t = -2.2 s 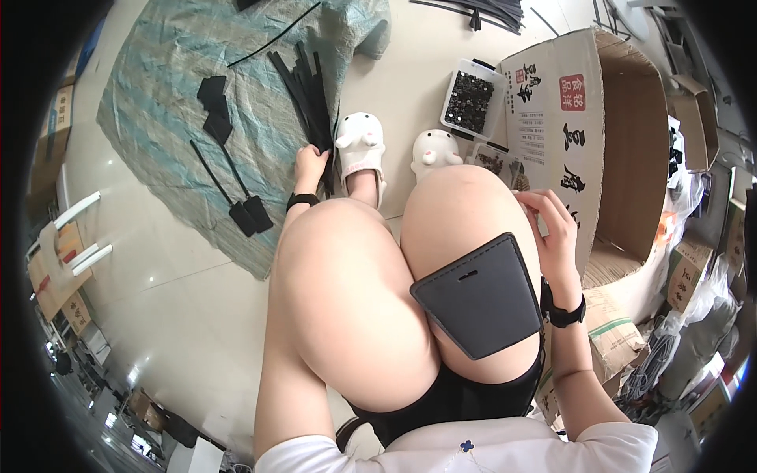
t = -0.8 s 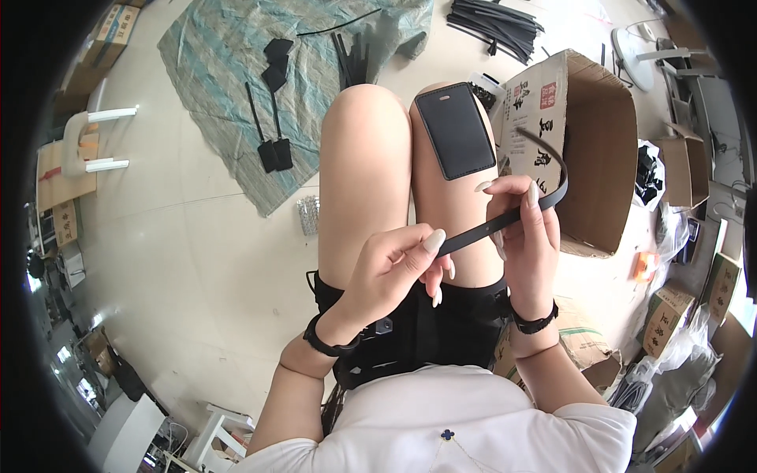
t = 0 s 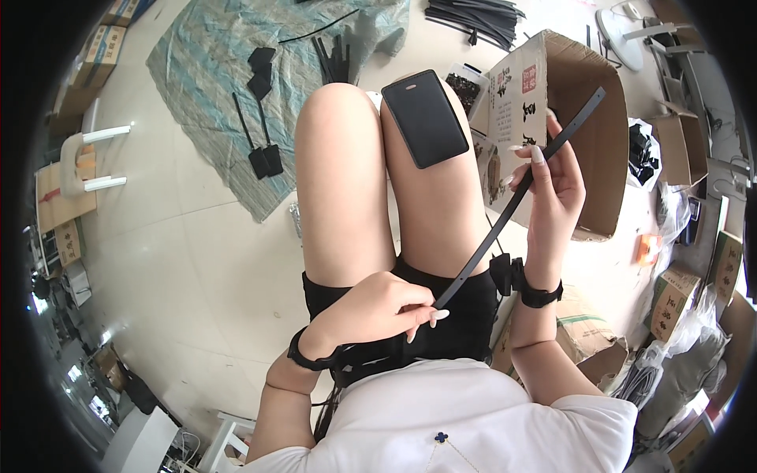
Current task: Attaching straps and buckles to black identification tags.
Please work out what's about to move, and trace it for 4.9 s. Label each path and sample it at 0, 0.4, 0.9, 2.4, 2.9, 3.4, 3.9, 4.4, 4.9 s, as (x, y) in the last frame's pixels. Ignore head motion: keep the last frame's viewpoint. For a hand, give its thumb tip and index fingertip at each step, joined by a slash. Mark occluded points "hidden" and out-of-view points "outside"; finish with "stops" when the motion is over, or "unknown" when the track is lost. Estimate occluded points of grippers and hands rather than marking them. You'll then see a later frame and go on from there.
black identification tag: (425, 118) (425, 118) (461, 131) (438, 95) (464, 138) (454, 125) (442, 140) (435, 151) (434, 142)
black leather strap: (518, 195) (567, 194) (687, 211) (499, 105) (571, 89) (557, 117) (583, 98) (603, 83) (577, 89)
left hand: (431, 312)/(426, 319) (422, 183)/(425, 172) (455, 97)/(435, 80) (417, 88)/(418, 34) (420, 138)/(467, 65) (481, 129)/(459, 108) (474, 114)/(452, 121) (470, 122)/(457, 104) (465, 117)/(451, 110)
right hand: (539, 156)/(542, 130) (576, 180)/(573, 126) (680, 212)/(639, 160) (465, 72)/(470, 53) (511, 65)/(474, 67) (528, 49)/(504, 47) (541, 65)/(505, 77) (533, 63)/(498, 60) (533, 62)/(496, 67)

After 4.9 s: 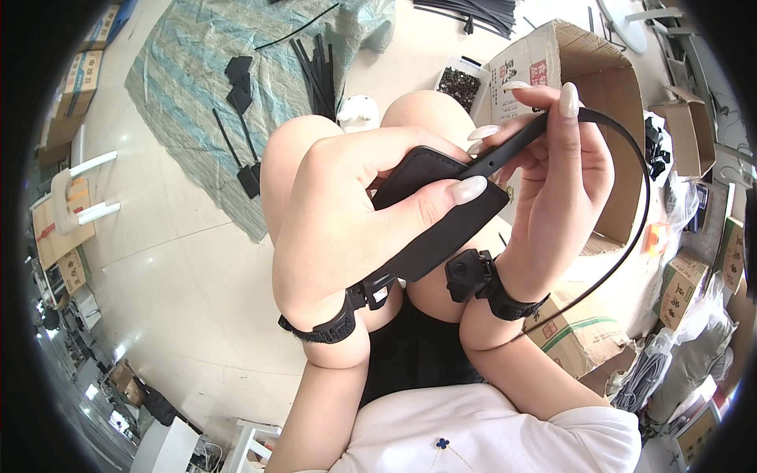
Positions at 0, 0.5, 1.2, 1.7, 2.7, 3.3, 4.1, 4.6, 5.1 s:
black identification tag: (438, 216) (439, 223) (429, 197) (360, 173) (301, 127) (374, 138) (372, 121) (365, 125) (377, 124)
black leather strap: (639, 160) (633, 154) (577, 124) (401, 14) (278, 22) outside (331, 29) (322, 27) (344, 12)
small dark metal rivet: hidden hidden hidden hidden hidden (626, 63) (412, 57) hidden hidden
left hand: (483, 197)/(460, 172) (481, 209)/(469, 178) (459, 175)/(450, 157) (338, 109)/(367, 104) (267, 84)/(297, 74) (354, 87)/(358, 82) (389, 110)/(380, 82) (378, 111)/(366, 84) (388, 114)/(380, 87)
right hand: (577, 101)/(523, 103) (572, 106)/(522, 107) (487, 132)/(484, 138) (672, 115)/(639, 104) (470, 87)/(472, 93) (623, 62)/(606, 60) (423, 55)/(435, 70) (426, 50)/(427, 37) (429, 50)/(416, 56)

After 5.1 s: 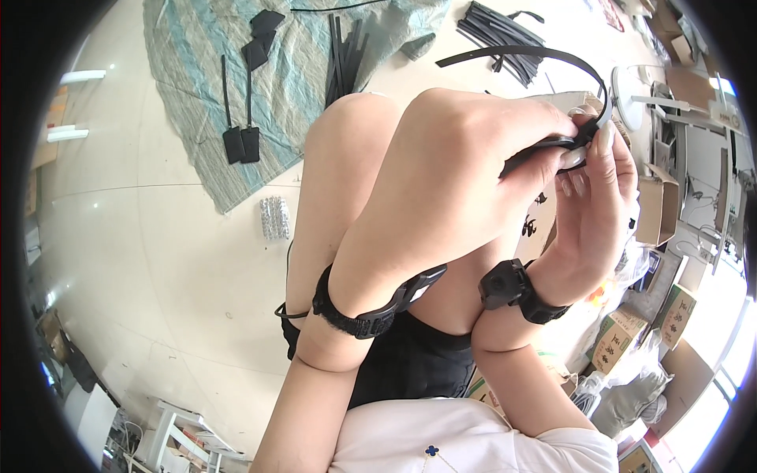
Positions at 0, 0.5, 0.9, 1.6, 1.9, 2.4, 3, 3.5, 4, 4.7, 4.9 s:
black identification tag: (538, 150) (574, 142) (561, 145) (561, 147) (580, 152) (580, 162) (522, 167) (512, 184) (454, 149) (478, 151) (466, 146)
black leather strap: (556, 54) (578, 53) (572, 60) (580, 46) (600, 62) (587, 71) (586, 49) (599, 93) (466, 39) (501, 63) (492, 49)
small dark metal rivet: hidden hidden hidden hidden hidden hidden (560, 159) (545, 157) hidden hidden hidden
left hand: (551, 149)/(559, 128) (551, 152)/(563, 135) (542, 148)/(556, 127) (564, 152)/(584, 128) (561, 151)/(580, 133) (545, 155)/(562, 136) (561, 189)/(539, 149) (543, 177)/(524, 154) (452, 66)/(459, 69) (481, 75)/(487, 86) (490, 77)/(495, 94)
right hand: (595, 123)/(579, 118) (602, 127)/(592, 117) (573, 128)/(582, 122) (605, 155)/(599, 119) (593, 154)/(594, 119) (600, 140)/(593, 127) (617, 158)/(578, 126) (561, 128)/(541, 119) (570, 161)/(557, 163) (423, 200)/(424, 195) (432, 190)/(432, 189)

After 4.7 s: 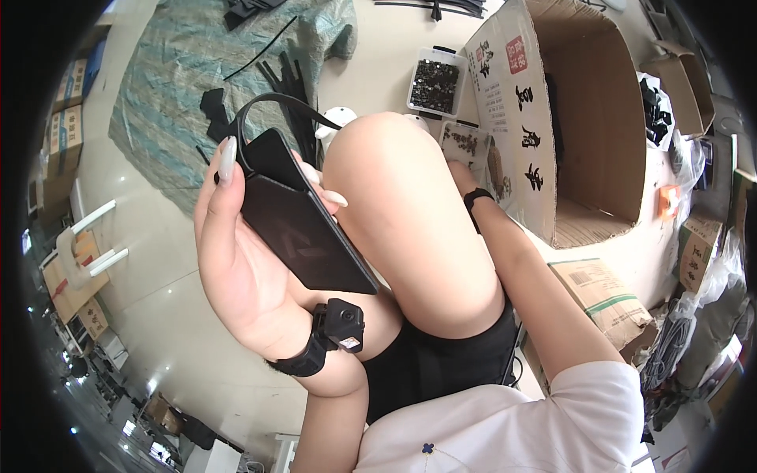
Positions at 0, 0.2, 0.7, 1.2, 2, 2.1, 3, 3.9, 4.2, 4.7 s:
black identification tag: (298, 219) (278, 225) (340, 200) (338, 203) (299, 202) (294, 198) hidden hidden hidden hidden
black leather strap: (270, 97) (238, 108) (279, 97) (248, 104) (181, 87) (184, 96) (240, 87) (272, 62) (248, 66) (253, 61)
small metal stud fastener: hidden hidden hidden hidden (316, 183) (299, 194) (363, 151) hidden hidden hidden
left hand: (240, 152)/(279, 132) (252, 141)/(298, 130) (271, 140)/(306, 114) (276, 153)/(313, 111) (293, 204)/(282, 156) (293, 202)/(272, 166) (359, 220)/(342, 186) (386, 188)/(381, 165) (371, 194)/(358, 160) (366, 214)/(362, 194)
right hand: (462, 174)/(462, 168) (468, 161)/(467, 159) (498, 149)/(505, 148) (525, 125)/(517, 133) (304, 179)/(263, 28) (283, 192)/(239, 45) (368, 136)/(306, 1) (411, 90)/(359, 13) (428, 102)/outside unknown

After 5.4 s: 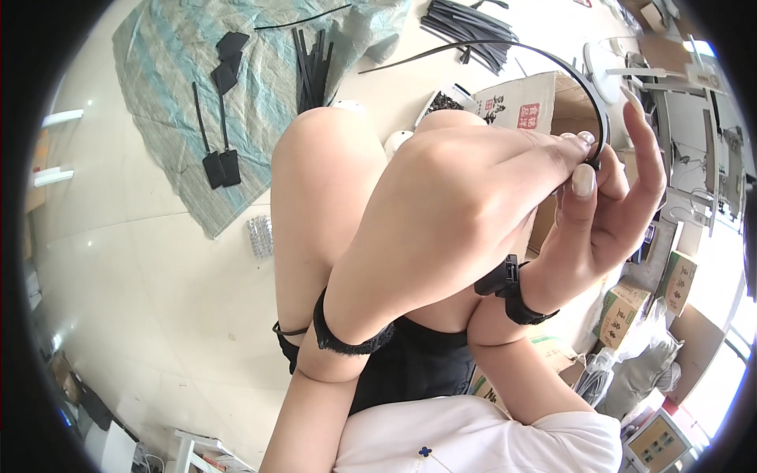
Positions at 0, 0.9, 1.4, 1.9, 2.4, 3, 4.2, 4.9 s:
black leather strap: (532, 47) (520, 47) (520, 45) (516, 43) (500, 40) (502, 39) (500, 49) (500, 60)
small metal stud fastener: hidden (583, 155) (588, 159) (587, 158) (595, 159) (581, 136) (579, 142) (578, 148)
left hand: (527, 170)/(563, 151) (528, 157)/(559, 136) (530, 158)/(554, 138) (532, 165)/(545, 148) (537, 178)/(529, 169) (519, 159)/(543, 136) (517, 165)/(537, 142) (518, 167)/(534, 154)
right hand: (586, 169)/(630, 120) (606, 147)/(620, 79) (594, 159)/(641, 106) (598, 158)/(639, 112) (609, 156)/(664, 122) (594, 144)/(600, 89) (596, 139)/(604, 92) (593, 141)/(604, 97)

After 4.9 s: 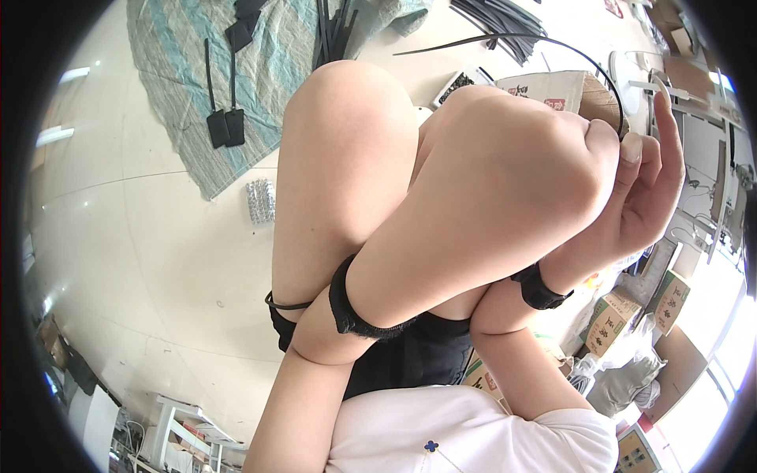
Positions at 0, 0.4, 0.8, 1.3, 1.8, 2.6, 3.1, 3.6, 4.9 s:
black leather strap: (556, 43) (557, 59) (574, 42) (581, 50) (584, 65) (567, 71) (573, 70) (565, 79) (557, 81)
small metal stud fastener: (621, 147) (621, 150) (621, 153) (623, 150) (633, 167) (627, 168) (623, 169) (625, 170) (620, 164)
left hand: (558, 155)/(578, 144) (566, 171)/(584, 151) (593, 164)/(573, 157) (590, 164)/(586, 151) (566, 172)/(587, 152) (583, 173)/(579, 159) (574, 174)/(576, 151) (574, 172)/(575, 157) (583, 175)/(565, 182)
right hand: (636, 143)/(651, 103) (650, 142)/(646, 104) (624, 150)/(637, 150) (629, 153)/(637, 151) (622, 167)/(631, 156) (617, 179)/(613, 147) (619, 180)/(619, 149) (610, 189)/(617, 151) (635, 178)/(627, 144)

